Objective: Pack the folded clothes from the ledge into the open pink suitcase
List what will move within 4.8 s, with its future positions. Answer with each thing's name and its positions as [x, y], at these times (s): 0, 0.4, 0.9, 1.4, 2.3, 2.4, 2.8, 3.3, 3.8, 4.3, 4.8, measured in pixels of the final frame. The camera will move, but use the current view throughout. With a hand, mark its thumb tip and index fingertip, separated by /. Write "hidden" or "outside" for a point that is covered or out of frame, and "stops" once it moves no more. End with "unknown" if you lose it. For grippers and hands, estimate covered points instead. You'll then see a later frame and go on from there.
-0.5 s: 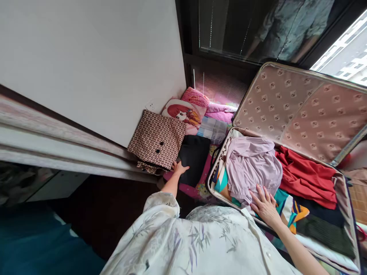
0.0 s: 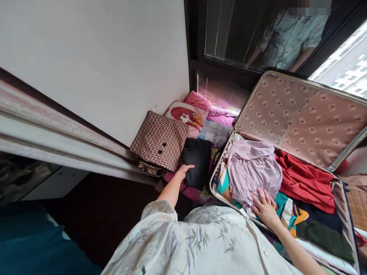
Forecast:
dark gray folded garment: [197, 161] [218, 160] [246, 169] [242, 166] [245, 165] [246, 165] [246, 161] [245, 163] [243, 165] [240, 163] [240, 163]
brown patterned garment with black buttons: [160, 141] [160, 141] [160, 141] [160, 141] [160, 141] [160, 141] [160, 141] [160, 141] [160, 141] [161, 143] [173, 145]
left hand: [198, 164]/[195, 162] [205, 158]/[208, 147] [237, 169]/[232, 165] [230, 166]/[223, 158] [229, 195]/[229, 194] [227, 202]/[228, 198] [237, 189]/[240, 172] [241, 166]/[234, 150] [240, 158]/[237, 147] [156, 150]/[137, 147] [171, 147]/[169, 144]
right hand: [252, 204]/[249, 195] [250, 203]/[247, 193] [249, 203]/[247, 193] [248, 203]/[246, 192] [251, 203]/[247, 192] [251, 203]/[248, 193] [237, 192]/[238, 178] [235, 192]/[235, 179] [236, 192]/[237, 180] [238, 193]/[239, 181] [238, 190]/[240, 177]

